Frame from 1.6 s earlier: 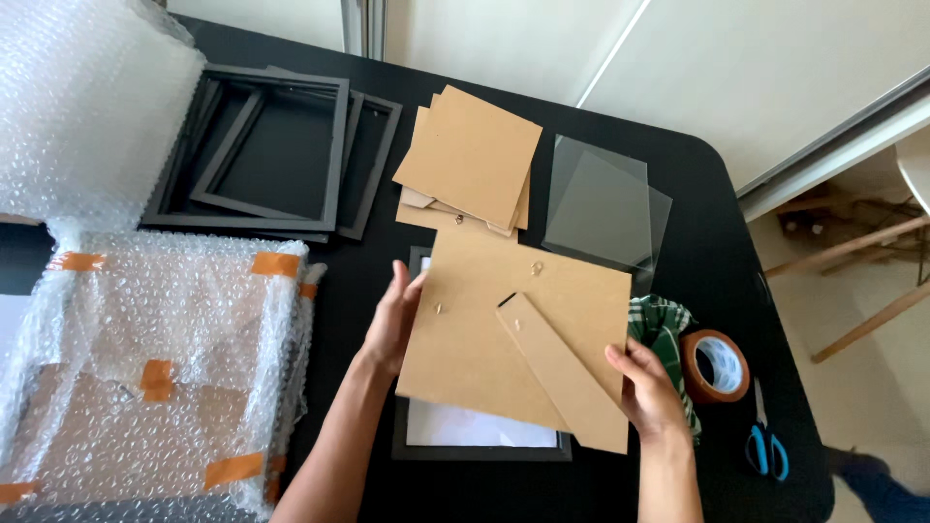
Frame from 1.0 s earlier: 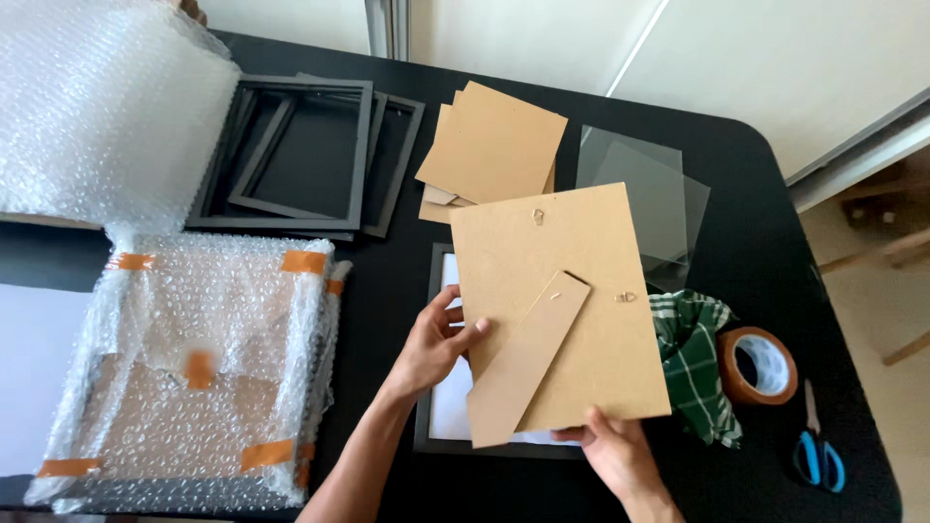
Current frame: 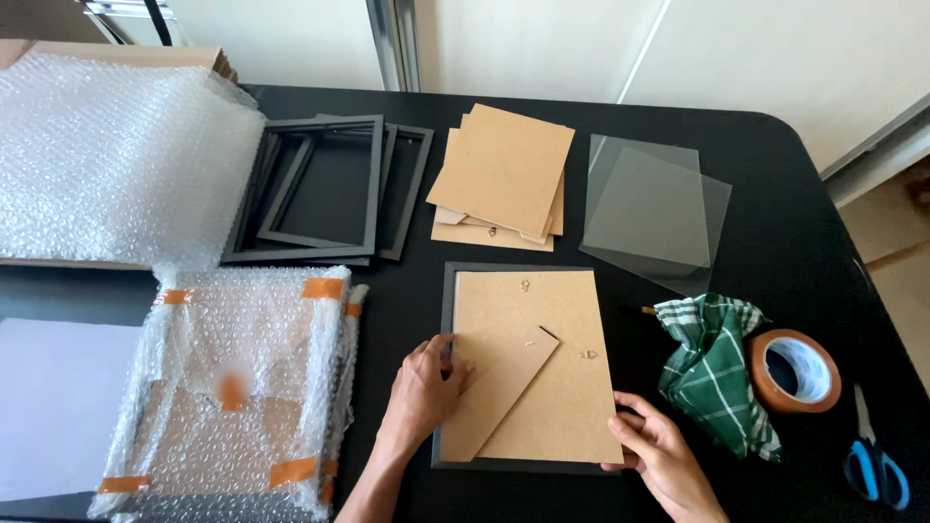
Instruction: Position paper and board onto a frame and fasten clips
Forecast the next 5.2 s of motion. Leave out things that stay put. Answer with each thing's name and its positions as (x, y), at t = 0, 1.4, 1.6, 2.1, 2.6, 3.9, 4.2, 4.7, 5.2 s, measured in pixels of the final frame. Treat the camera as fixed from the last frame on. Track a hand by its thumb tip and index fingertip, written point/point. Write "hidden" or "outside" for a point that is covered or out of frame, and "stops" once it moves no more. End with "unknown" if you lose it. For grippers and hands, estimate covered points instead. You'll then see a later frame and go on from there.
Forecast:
thin pencil-like tool: (650, 309) (650, 309) (650, 309) (650, 309) (650, 309) (592, 260) (541, 255) (562, 270) (571, 289)
left hand: (467, 361)/(453, 337) (446, 349)/(441, 357) (446, 350)/(446, 351) (462, 383)/(455, 357) (434, 365)/(450, 350) (509, 307)/(502, 269) (511, 304)/(499, 268) (515, 305)/(509, 258) (521, 315)/(520, 275)
right hand: (612, 418)/(603, 397) (591, 413)/(598, 368) (589, 411)/(590, 378) (526, 474)/(527, 457) (524, 459)/(531, 456) (589, 272)/(593, 262) (544, 264)/(542, 257) (531, 268)/(526, 265) (534, 285)/(532, 279)

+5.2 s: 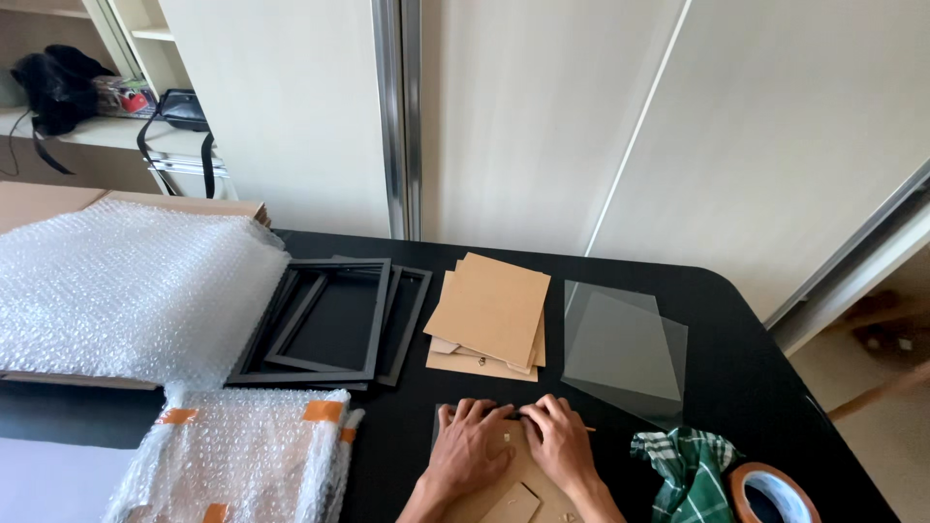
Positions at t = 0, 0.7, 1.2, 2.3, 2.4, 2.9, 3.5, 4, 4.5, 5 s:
left hand: (513, 445)/(511, 405) (510, 430)/(508, 418) (510, 433)/(508, 421) stops

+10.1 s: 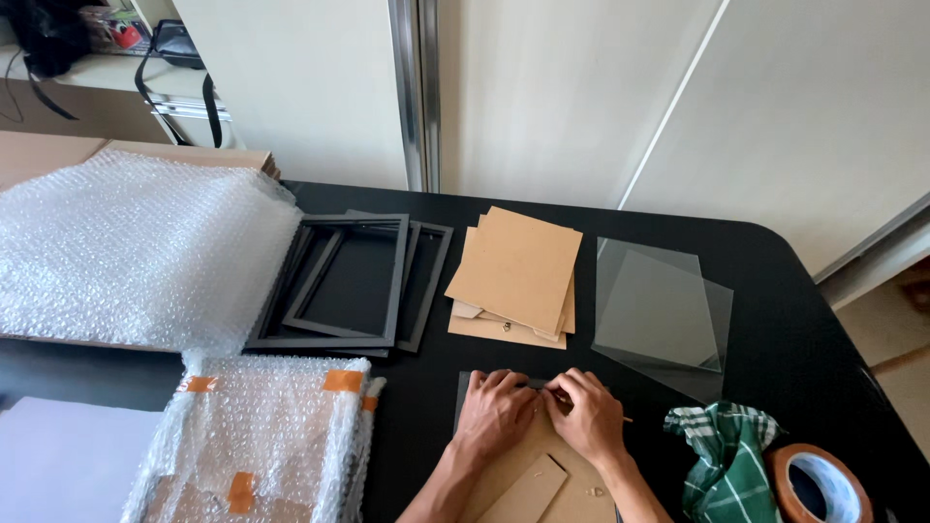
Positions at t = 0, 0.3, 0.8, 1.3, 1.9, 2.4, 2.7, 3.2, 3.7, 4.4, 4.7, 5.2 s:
brown backing board with stand: (538, 465) (537, 464) (539, 467) (539, 466) (536, 467) (533, 499) (513, 494) (558, 459) (553, 464) stops
dark gray picture frame: (538, 465) (538, 465) (538, 465) (538, 465) (538, 465) (533, 502) (514, 498) (560, 464) (556, 466) stops
thin pencil-like tool: (586, 404) (584, 405) (584, 406) (584, 405) (584, 405) (634, 457) (611, 467) (609, 392) (567, 383) (567, 392) (565, 396) (561, 397)
left hand: (533, 396)/(532, 397) (532, 396)/(529, 398) (531, 399)/(532, 401) (533, 397)/(533, 395) (533, 407)/(533, 402) (522, 416)/(518, 403) (487, 413)/(475, 401) (492, 430)/(453, 407) (533, 403)/(539, 389) (537, 400)/(541, 391) (539, 392)/(534, 391) (535, 389)/(537, 388)
right hand: (545, 393)/(550, 397) (544, 394)/(550, 396) (544, 395)/(551, 400) (545, 394)/(551, 400) (544, 398)/(549, 395) (607, 464)/(624, 432) (592, 480)/(592, 448) (577, 391)/(574, 367) (552, 386)/(552, 378) (552, 393)/(552, 391) (550, 394)/(551, 392) (544, 396)/(551, 395)

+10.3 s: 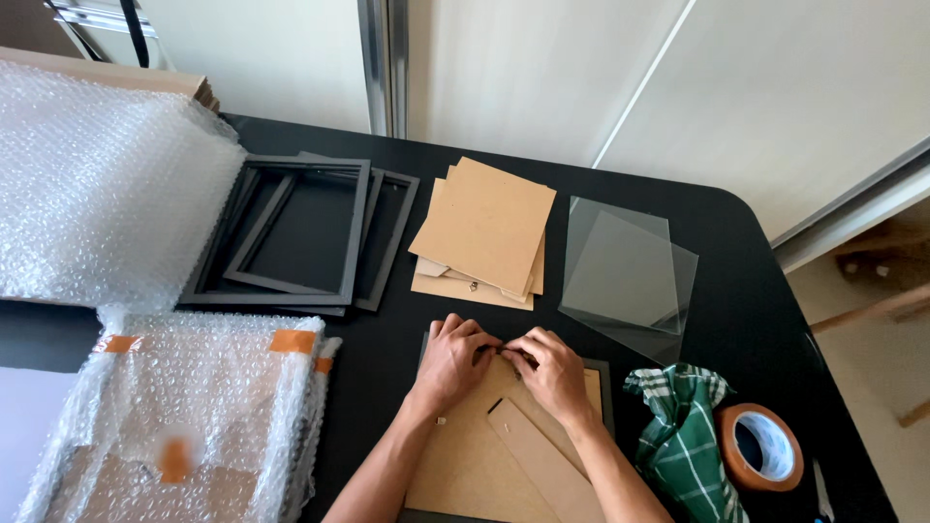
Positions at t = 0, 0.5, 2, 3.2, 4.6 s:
left hand: (494, 357)/(495, 349) (493, 356)/(496, 348) (493, 351)/(497, 346) (491, 365)/(498, 370) (494, 356)/(496, 357)
right hand: (509, 354)/(509, 351) (509, 359)/(509, 357) (509, 362)/(510, 362) (521, 361)/(525, 362) (510, 364)/(519, 367)

